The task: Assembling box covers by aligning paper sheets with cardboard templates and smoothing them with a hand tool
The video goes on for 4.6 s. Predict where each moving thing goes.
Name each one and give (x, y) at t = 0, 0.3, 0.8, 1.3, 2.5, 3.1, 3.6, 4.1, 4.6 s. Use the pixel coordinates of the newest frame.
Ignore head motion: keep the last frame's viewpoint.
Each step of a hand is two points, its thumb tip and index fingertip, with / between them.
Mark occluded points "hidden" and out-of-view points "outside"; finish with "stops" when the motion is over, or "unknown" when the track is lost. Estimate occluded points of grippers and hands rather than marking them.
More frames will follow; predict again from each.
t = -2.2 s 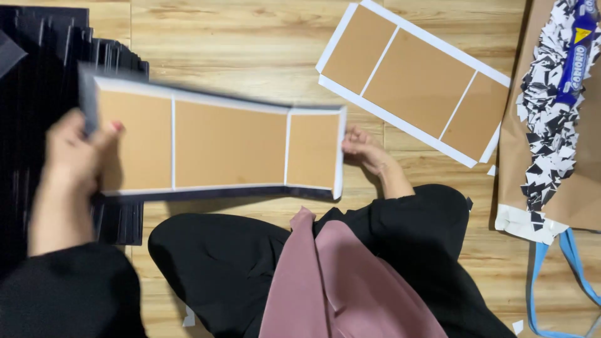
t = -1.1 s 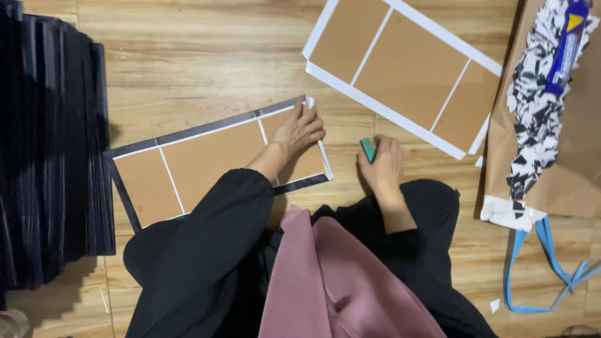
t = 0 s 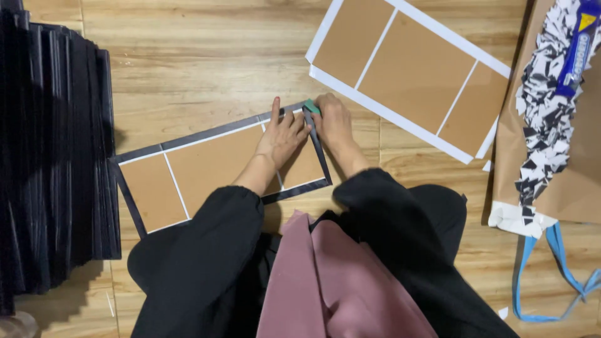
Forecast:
small green smoothing tool: (314, 109) (327, 157) (325, 120) (324, 182) (322, 181) (322, 183) (322, 181) (320, 130) (323, 201)
left hand: (293, 139)/(310, 127) (294, 138)/(311, 127) (296, 134)/(310, 126) (288, 124)/(303, 105) (294, 121)/(314, 108) (292, 120)/(315, 106) (300, 147)/(322, 134) (292, 171)/(308, 153) (293, 169)/(317, 151)
right hand: (314, 116)/(317, 107) (326, 163)/(329, 155) (320, 132)/(326, 125) (324, 189)/(324, 178) (322, 188)/(324, 180) (324, 189)/(325, 182) (323, 187)/(324, 179) (321, 140)/(324, 134) (325, 199)/(327, 189)

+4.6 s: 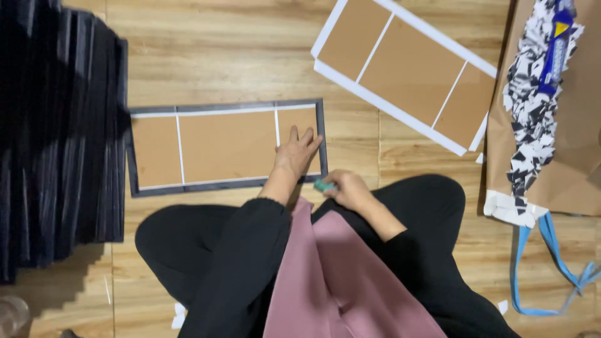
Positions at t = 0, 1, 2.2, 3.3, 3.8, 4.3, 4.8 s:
black-edged cardboard box cover: (228, 147) (227, 145) (248, 133) (245, 138) (249, 134) (247, 135) (234, 154)
small green smoothing tool: (325, 187) (316, 105) (341, 101) (342, 101) (343, 101) (338, 102) (354, 131)
left hand: (296, 156)/(319, 140) (295, 139)/(304, 121) (325, 102)/(321, 76) (322, 98)/(319, 80) (323, 95)/(323, 77) (322, 96)/(323, 85) (318, 141)/(325, 117)
right hand: (327, 185)/(328, 176) (311, 121)/(307, 97) (332, 103)/(337, 106) (335, 100)/(337, 104) (336, 101)/(336, 104) (330, 99)/(333, 101) (354, 115)/(344, 121)

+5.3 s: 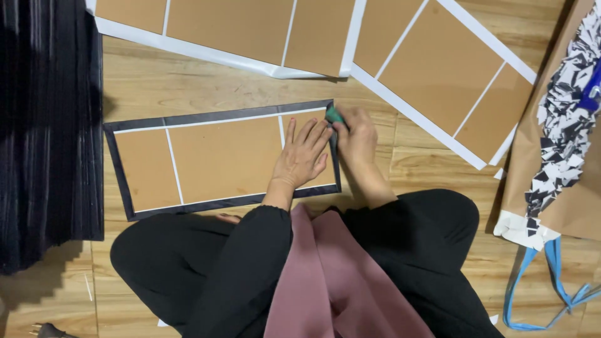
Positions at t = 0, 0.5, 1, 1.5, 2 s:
small green smoothing tool: (335, 116) (338, 164) (351, 138) (332, 196) (334, 183)
left hand: (326, 156)/(332, 130) (320, 148)/(325, 129) (315, 149)/(325, 126) (312, 148)/(325, 118) (313, 150)/(325, 126)
right hand: (337, 123)/(341, 108) (340, 169)/(340, 161) (345, 149)/(352, 140) (331, 206)/(335, 193) (337, 190)/(339, 179)

